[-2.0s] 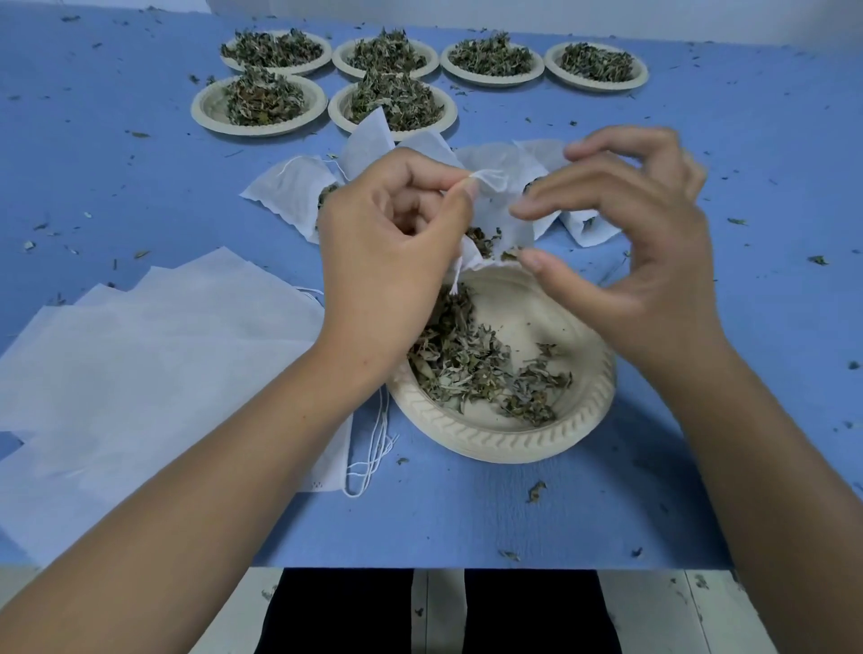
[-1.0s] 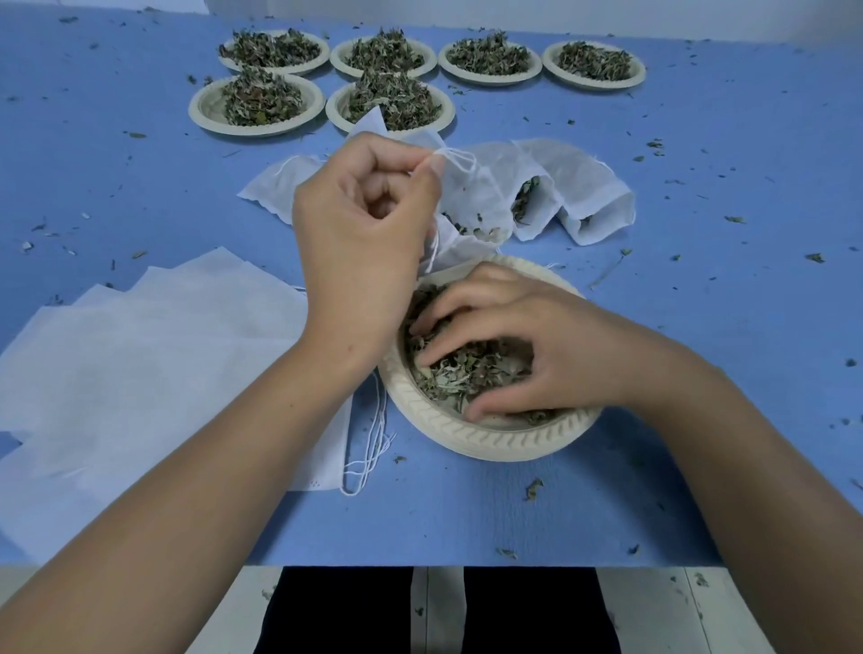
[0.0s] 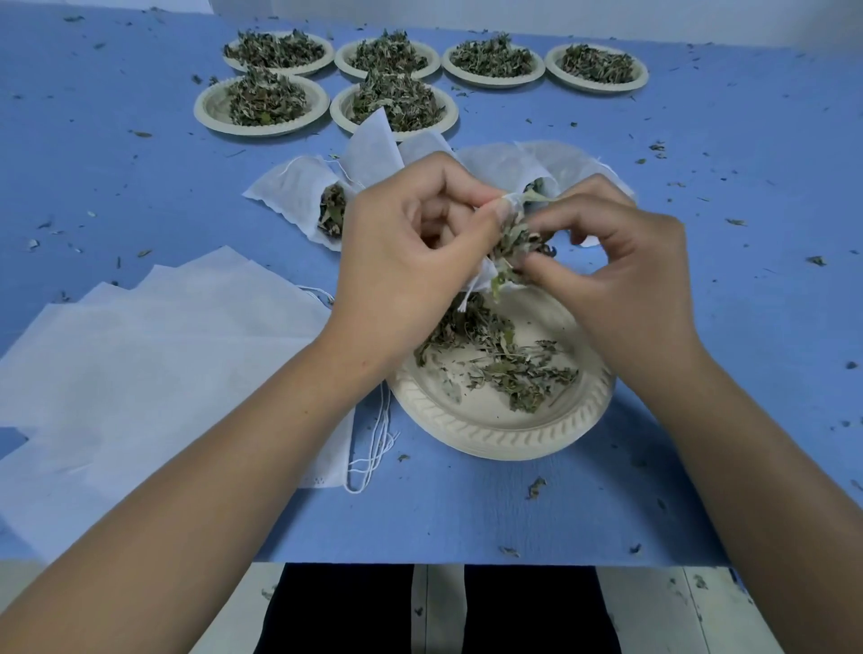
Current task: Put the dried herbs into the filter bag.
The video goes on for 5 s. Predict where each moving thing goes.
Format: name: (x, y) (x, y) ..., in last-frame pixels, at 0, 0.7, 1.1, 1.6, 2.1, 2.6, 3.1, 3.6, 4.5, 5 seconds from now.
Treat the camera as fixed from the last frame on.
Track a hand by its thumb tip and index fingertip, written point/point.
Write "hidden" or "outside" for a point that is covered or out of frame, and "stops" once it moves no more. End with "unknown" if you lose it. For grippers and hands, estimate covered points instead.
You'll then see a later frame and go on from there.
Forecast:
white drawstring filter bag: (494, 243) (487, 242) (491, 233) (488, 243) (486, 219) (496, 222) (490, 211) (515, 243) (466, 198) (477, 210)
clump of dried herbs: (518, 245) (501, 243) (504, 251) (503, 262) hidden hidden hidden hidden hidden hidden
left hand: (495, 201)/(497, 210) (490, 201)/(491, 211) (483, 193)/(484, 204) (489, 202)/(489, 214) (467, 182)/(466, 197) (482, 194)/(483, 208) (452, 170)/(454, 187) (512, 213)/(510, 221) (418, 155)/(423, 172) (439, 173)/(444, 188)
right hand: (509, 252)/(515, 234) (499, 247)/(491, 254) (517, 237)/(528, 234) (513, 229)/(508, 235) (506, 256)/(475, 258) (474, 254)/(485, 256) (523, 229)/(520, 220) (495, 276)/(478, 292) (453, 359)/(442, 296) (456, 326)/(440, 297)

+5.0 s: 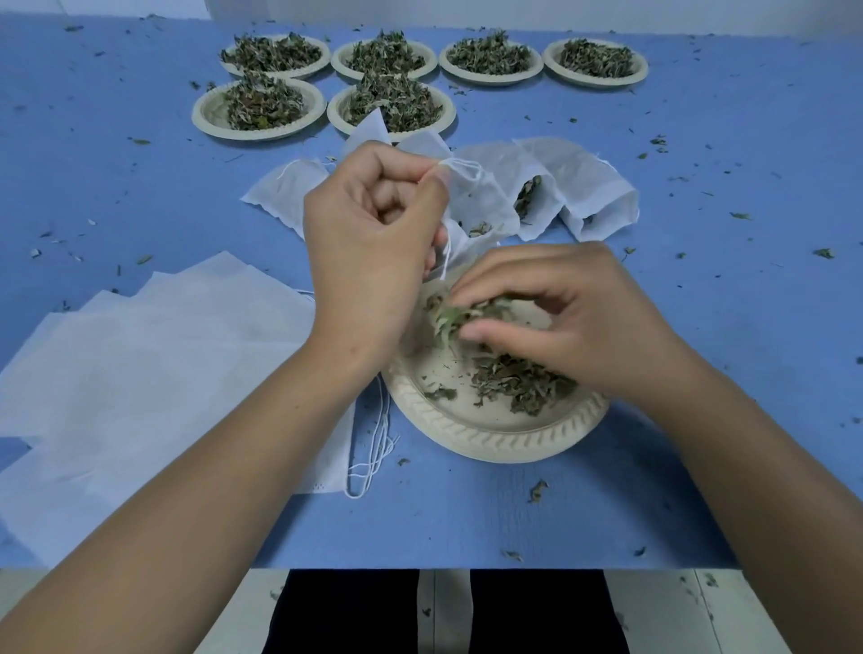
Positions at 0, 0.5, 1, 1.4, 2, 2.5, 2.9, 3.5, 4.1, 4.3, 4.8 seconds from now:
white drawstring filter bag: (472, 210) (485, 244) (492, 252) (498, 242) (490, 225) (493, 226) (485, 215) (483, 248) (487, 213) (489, 233) (477, 214)
clump of dried herbs: (468, 321) (510, 241) hidden hidden hidden hidden hidden hidden hidden hidden hidden
clump of dried herbs: (523, 382) (523, 382) (523, 382) (523, 382) (523, 382) (459, 374) (489, 296) (505, 254) (492, 244) hidden hidden
clump of dried herbs: hidden hidden hidden hidden hidden hidden hidden (493, 360) (493, 360) (493, 360) (481, 374)
left hand: (433, 174)/(438, 189) (478, 198)/(479, 213) (486, 203)/(484, 219) (488, 204)/(485, 217) (459, 184)/(458, 198) (464, 185)/(463, 203) (454, 181)/(457, 195) (484, 206)/(484, 219) (466, 183)/(464, 199) (474, 195)/(476, 206) (440, 172)/(441, 189)
right hand: (453, 329)/(436, 300) (501, 250)/(484, 236) (506, 252)/(487, 274) (516, 256)/(478, 271) (510, 258)/(492, 335) (442, 401)/(414, 366) (470, 315)/(462, 272) (489, 278)/(511, 221) (528, 234)/(490, 251) (499, 257)/(476, 286) (449, 324)/(451, 354)

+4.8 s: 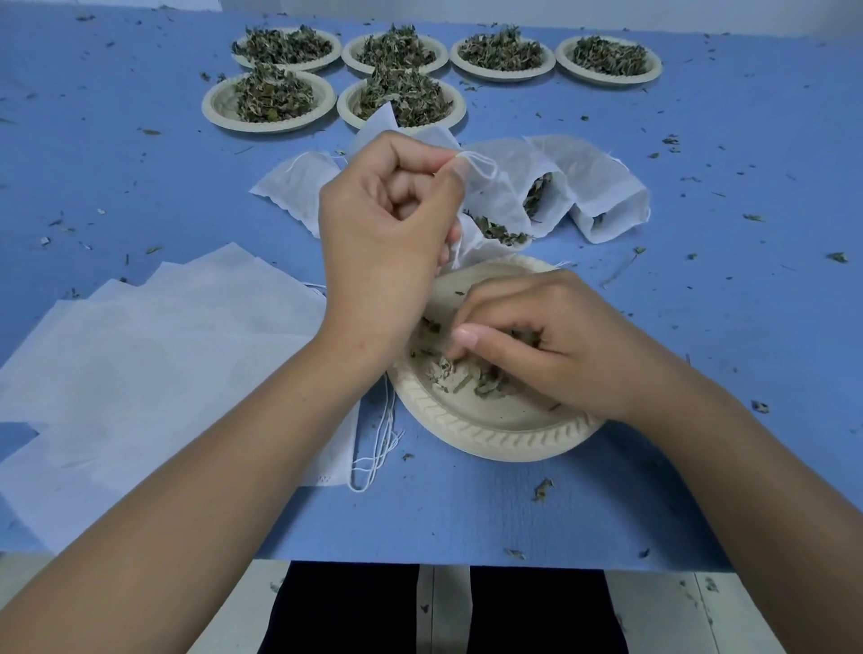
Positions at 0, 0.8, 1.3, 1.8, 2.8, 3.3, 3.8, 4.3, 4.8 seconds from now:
white drawstring filter bag: (488, 209) (491, 208) (491, 205) (494, 204) (513, 250) (507, 260) (501, 238) (506, 221) (506, 222)
clump of dried herbs: (488, 371) (484, 391) (484, 391) (466, 394) (532, 255) hidden hidden hidden hidden
left hand: (451, 166)/(452, 182) (451, 164)/(453, 181) (449, 167)/(450, 179) (452, 164)/(453, 179) (513, 215)/(512, 225) (510, 207)/(508, 220) (493, 192)/(488, 205) (475, 180)/(472, 197) (478, 182)/(475, 196)
right hand: (457, 320)/(458, 350) (514, 246)/(526, 335) (490, 393)/(463, 355) (484, 391)/(445, 402) (517, 267)/(496, 234) (518, 270)/(492, 279) (501, 261)/(497, 262) (470, 422)/(459, 406) (482, 411)/(486, 411)

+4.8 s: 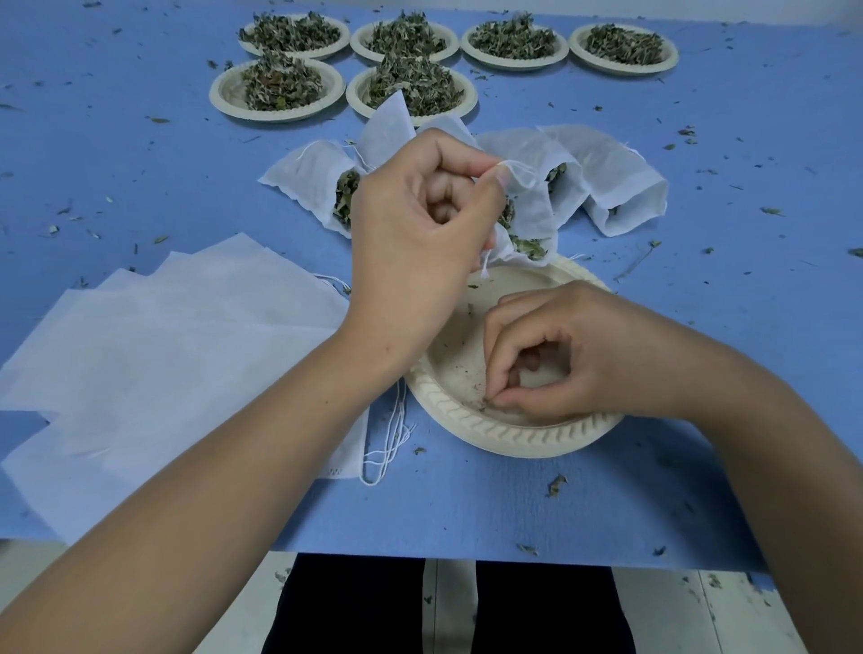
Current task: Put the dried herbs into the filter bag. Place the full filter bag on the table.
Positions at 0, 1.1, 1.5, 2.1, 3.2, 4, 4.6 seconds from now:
white drawstring filter bag: (523, 213) (508, 205) (581, 83) (620, 105) (603, 105) stops
paper plate of dried herbs: (411, 92) (411, 92) (411, 92) (411, 92) (420, 17) (513, 323) (520, 345)
left hand: (495, 172)/(493, 185) (500, 178)/(498, 193) (572, 52)/(568, 66) (339, 83)/(327, 120) (379, 34)/(363, 43) (431, 258)/(438, 249) (396, 321)/(386, 310)
right hand: (495, 405)/(499, 406) (524, 228)/(519, 235) (596, 123)/(583, 102) (645, 183)/(652, 194) (681, 179)/(629, 161) (631, 137)/(602, 167) (521, 251)/(512, 240)

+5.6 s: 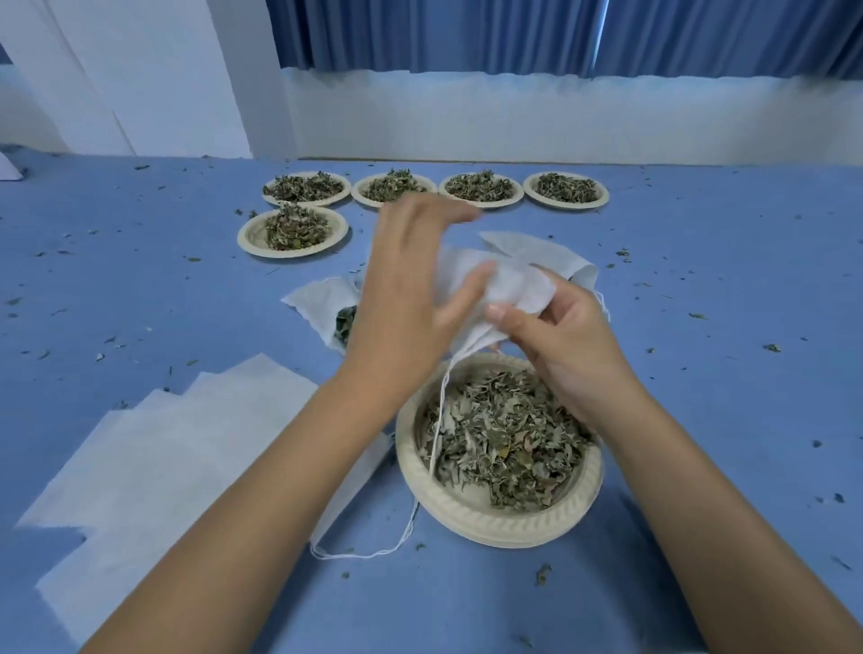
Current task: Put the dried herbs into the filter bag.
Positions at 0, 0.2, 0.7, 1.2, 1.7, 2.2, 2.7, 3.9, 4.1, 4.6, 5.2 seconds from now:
white drawstring filter bag: (485, 286) (481, 271) (483, 243) (474, 305) (482, 285) (447, 269) (440, 308) (471, 317) (474, 311) (487, 315) (465, 320)
clump of dried herbs: hidden hidden hidden hidden hidden hidden (469, 417) (494, 326) (499, 324) (501, 341) (476, 317)
left hand: (480, 260)/(469, 230) (465, 268)/(428, 250) (484, 306)/(486, 278) (468, 297)/(472, 282) (495, 311)/(493, 301) (422, 261)/(428, 245) (443, 332)/(459, 324) (451, 320)/(464, 313) (464, 301)/(460, 317) (482, 322)/(475, 320) (464, 296)/(457, 307)
right hand: (485, 310)/(486, 285) (511, 280)/(523, 260) (509, 291)/(530, 269) (463, 356)/(475, 331) (491, 310)/(480, 303) (482, 340)/(495, 323) (442, 439)/(432, 426) (511, 331)/(492, 302) (509, 329)/(491, 311) (513, 339)/(490, 328) (496, 320)/(488, 328)

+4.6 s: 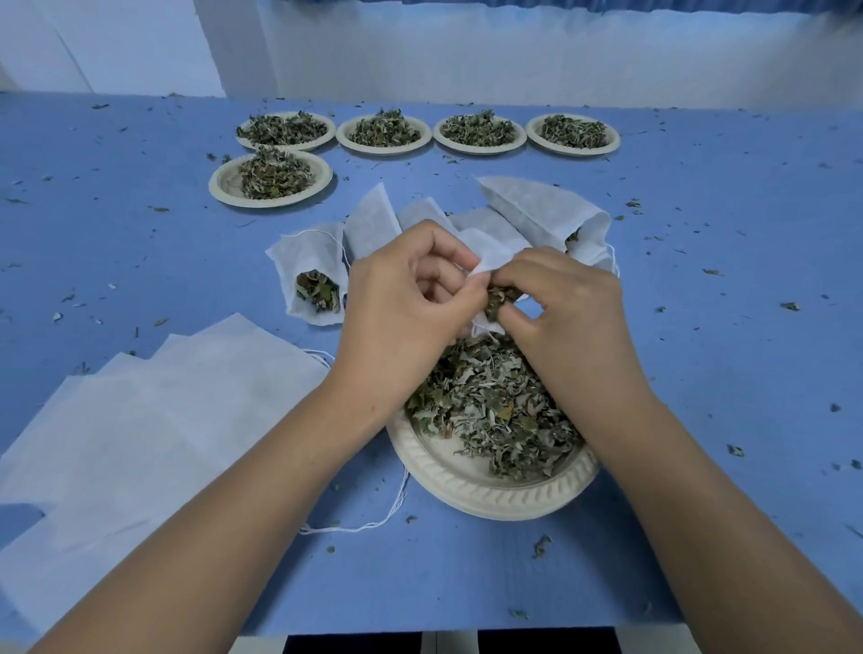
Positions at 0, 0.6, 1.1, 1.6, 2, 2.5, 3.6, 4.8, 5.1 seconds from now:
white drawstring filter bag: (485, 267) (461, 272) (469, 267) (439, 248) (452, 249) (471, 273) (470, 271) (446, 245) (455, 245)
clump of dried herbs: (500, 298) (473, 269) hidden hidden hidden hidden hidden hidden hidden
clump of dried herbs: hidden hidden hidden (444, 396) (451, 400) (526, 260) (479, 275) hidden hidden
left hand: (480, 275)/(472, 273) (459, 245)/(451, 258) (452, 240)/(445, 258) (407, 221)/(402, 236) (417, 223)/(413, 243) (457, 249)/(448, 267) (454, 242)/(445, 263) (403, 217)/(401, 236) (409, 219)/(406, 237)
right hand: (514, 296)/(488, 283) (496, 273)/(487, 282) (532, 248)/(481, 270) (468, 306)/(488, 336) (422, 427)/(411, 405) (503, 263)/(517, 234) (507, 264)/(491, 275) (579, 230)/(530, 303) (459, 430)/(428, 372)

